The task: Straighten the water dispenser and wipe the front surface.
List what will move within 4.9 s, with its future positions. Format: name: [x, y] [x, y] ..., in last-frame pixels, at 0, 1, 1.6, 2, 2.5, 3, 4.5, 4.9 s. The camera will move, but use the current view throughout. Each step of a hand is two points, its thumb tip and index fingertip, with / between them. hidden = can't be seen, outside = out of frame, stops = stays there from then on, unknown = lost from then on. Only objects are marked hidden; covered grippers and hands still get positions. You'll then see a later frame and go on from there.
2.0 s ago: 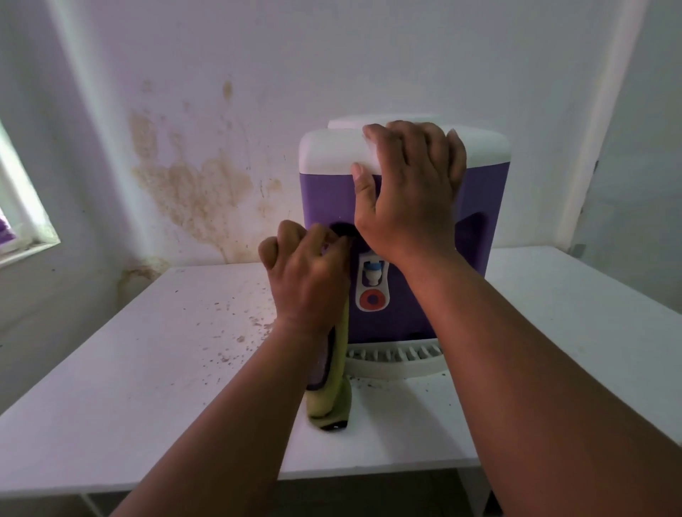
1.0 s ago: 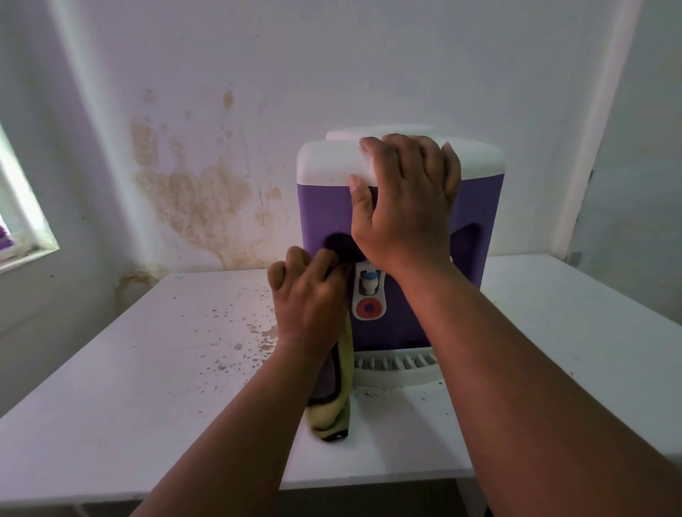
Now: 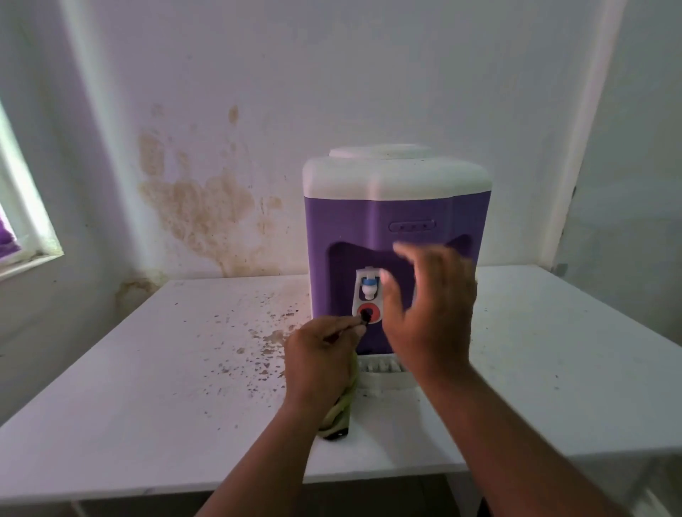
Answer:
yellow-green and dark grey cloth: [341, 397] [349, 373] [371, 368] [368, 383] [365, 383] [358, 389] [365, 358] [351, 338]
left hand: [359, 327]/[363, 320] [378, 211]/[359, 168] [379, 215]/[361, 171] [378, 216]/[360, 172] [378, 216]/[359, 172] [378, 215]/[360, 172] [393, 267]/[386, 269] [332, 241]/[338, 232]
right hand: [391, 272]/[402, 250] [390, 301]/[389, 293] [387, 275]/[383, 267] [398, 322]/[393, 311] [396, 334]/[394, 327] [359, 339]/[359, 335] [386, 292]/[386, 279] [355, 255]/[352, 240]

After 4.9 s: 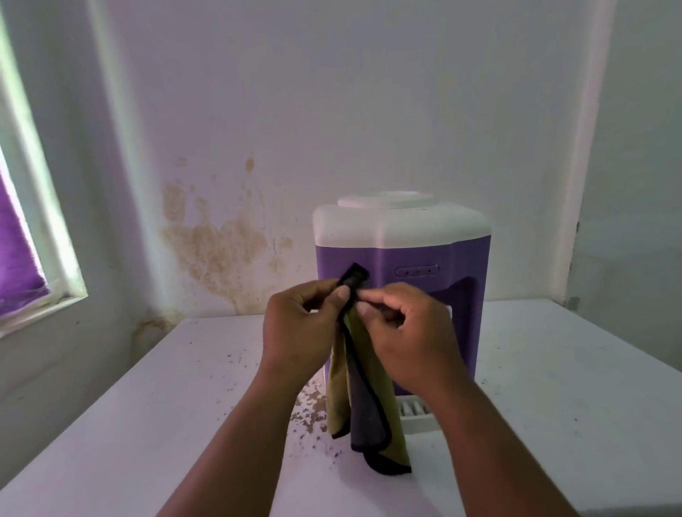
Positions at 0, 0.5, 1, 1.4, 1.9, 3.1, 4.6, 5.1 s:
yellow-green and dark grey cloth: [362, 384] [332, 350] [361, 366] [367, 352] [360, 354] [373, 412] [296, 456] [295, 457]
left hand: [342, 288]/[347, 281] [339, 278]/[336, 266] [362, 272]/[360, 262] [359, 263]/[355, 253] [347, 268]/[343, 259] [357, 346]/[355, 338] [355, 418]/[351, 411] [355, 418]/[352, 406]
right hand: [364, 302]/[361, 288] [409, 241]/[426, 208] [408, 246]/[425, 212] [403, 244]/[424, 210] [406, 241]/[423, 209] [412, 243]/[434, 209] [388, 415]/[389, 410] [388, 415]/[389, 408]

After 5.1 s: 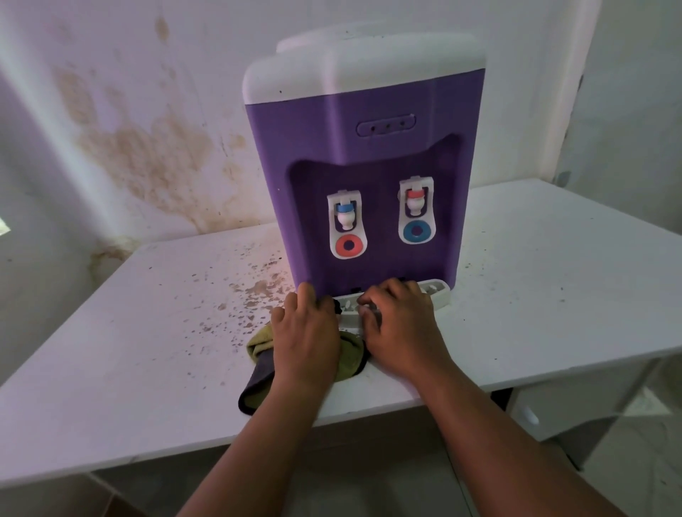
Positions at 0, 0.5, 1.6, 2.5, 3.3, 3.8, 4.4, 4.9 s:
yellow-green and dark grey cloth: [269, 360] [270, 357] [274, 352] [282, 342] [284, 345] [283, 345] [296, 336] [294, 342]
left hand: [330, 316]/[327, 305] [338, 311]/[336, 304] [348, 308]/[348, 304] [358, 303]/[357, 288] [361, 304]/[362, 296] [362, 304]/[364, 296] [376, 294]/[378, 290] [373, 298]/[376, 297]
right hand: [365, 308]/[365, 301] [362, 307]/[364, 298] [371, 302]/[372, 289] [377, 302]/[378, 280] [398, 292]/[393, 282] [393, 295]/[386, 281] [389, 304]/[387, 273] [386, 301]/[387, 280]

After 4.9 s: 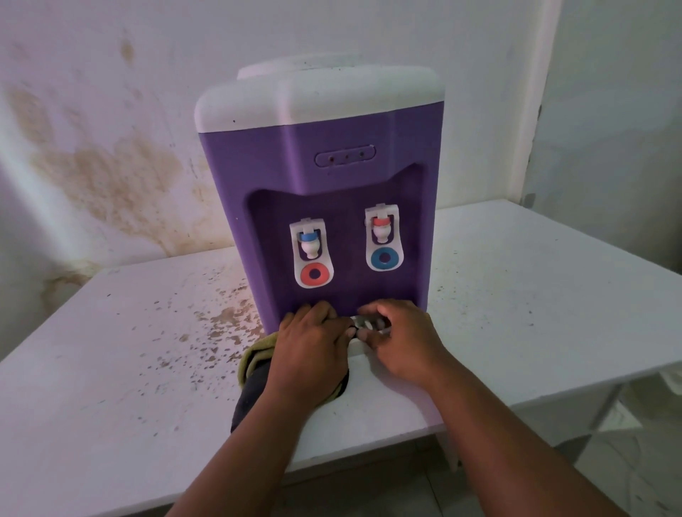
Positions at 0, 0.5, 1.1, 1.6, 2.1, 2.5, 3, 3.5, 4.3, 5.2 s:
yellow-green and dark grey cloth: [260, 378] [264, 379] [271, 366] [268, 373] [371, 363] [369, 392] [368, 386] [368, 387] [375, 381] [381, 381]
left hand: [344, 328]/[347, 326] [347, 323]/[348, 319] [362, 329]/[368, 326] [349, 317]/[348, 305] [362, 312]/[374, 294] [351, 350]/[345, 311] [344, 343]/[341, 316] [344, 344]/[341, 317] [345, 342]/[344, 317] [352, 342]/[337, 313]
right hand: [358, 330]/[358, 308] [361, 342]/[367, 306] [359, 341]/[369, 304] [359, 343]/[371, 307] [384, 310]/[375, 314] [391, 314]/[389, 306] [367, 305]/[374, 303] [372, 310]/[378, 308] [393, 306]/[394, 301] [415, 311]/[415, 302]

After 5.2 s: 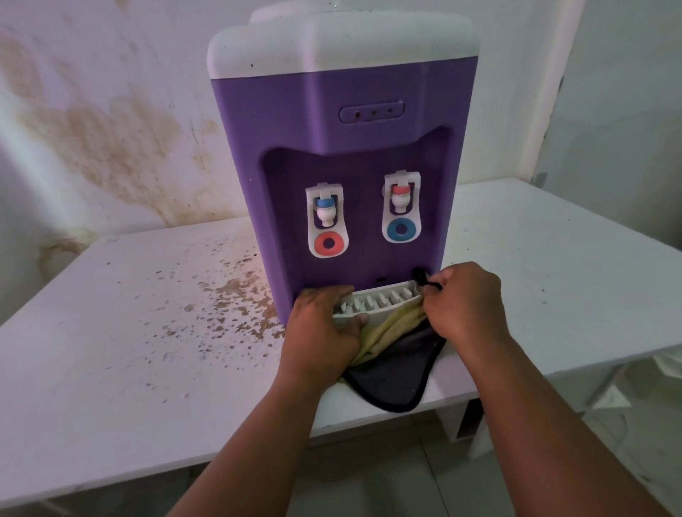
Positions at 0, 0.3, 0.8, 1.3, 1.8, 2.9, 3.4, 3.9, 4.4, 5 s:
yellow-green and dark grey cloth: [392, 354] [392, 355] [390, 353] [365, 341] [353, 337] [345, 333] [332, 298] [340, 295] [359, 327] [399, 305]
left hand: [364, 315]/[349, 286] [361, 317]/[350, 287] [362, 315]/[351, 286] [341, 294]/[308, 244] [331, 296]/[322, 244] [332, 307]/[316, 239] [336, 304]/[317, 241] [339, 304]/[318, 245] [341, 270]/[314, 242] [376, 195]/[377, 178]
right hand: [430, 285]/[429, 277] [418, 290]/[415, 288] [421, 286]/[427, 286] [361, 249]/[368, 225] [351, 247]/[352, 232] [329, 224]/[327, 211] [336, 208]/[334, 193] [355, 201]/[354, 186] [347, 246]/[341, 231] [438, 201]/[441, 172]

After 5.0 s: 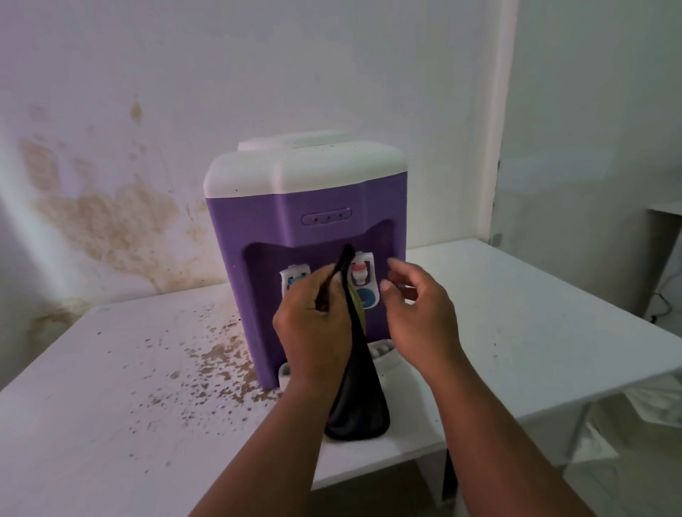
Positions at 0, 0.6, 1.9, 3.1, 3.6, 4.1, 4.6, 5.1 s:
yellow-green and dark grey cloth: [356, 368] [372, 353] [374, 360] [376, 356] [358, 340] [311, 322] [347, 336] [338, 345]
left hand: [334, 277]/[334, 264] [364, 278]/[369, 271] [359, 290]/[352, 282] [353, 306]/[361, 302] [318, 245]/[314, 242] [287, 218]/[285, 218] [317, 271]/[324, 278] [301, 271]/[311, 272]
right hand: [385, 279]/[386, 256] [393, 291]/[372, 275] [415, 289]/[379, 283] [411, 288]/[377, 277] [386, 254]/[381, 230] [384, 241]/[413, 194] [384, 258]/[411, 213] [378, 275]/[402, 240]

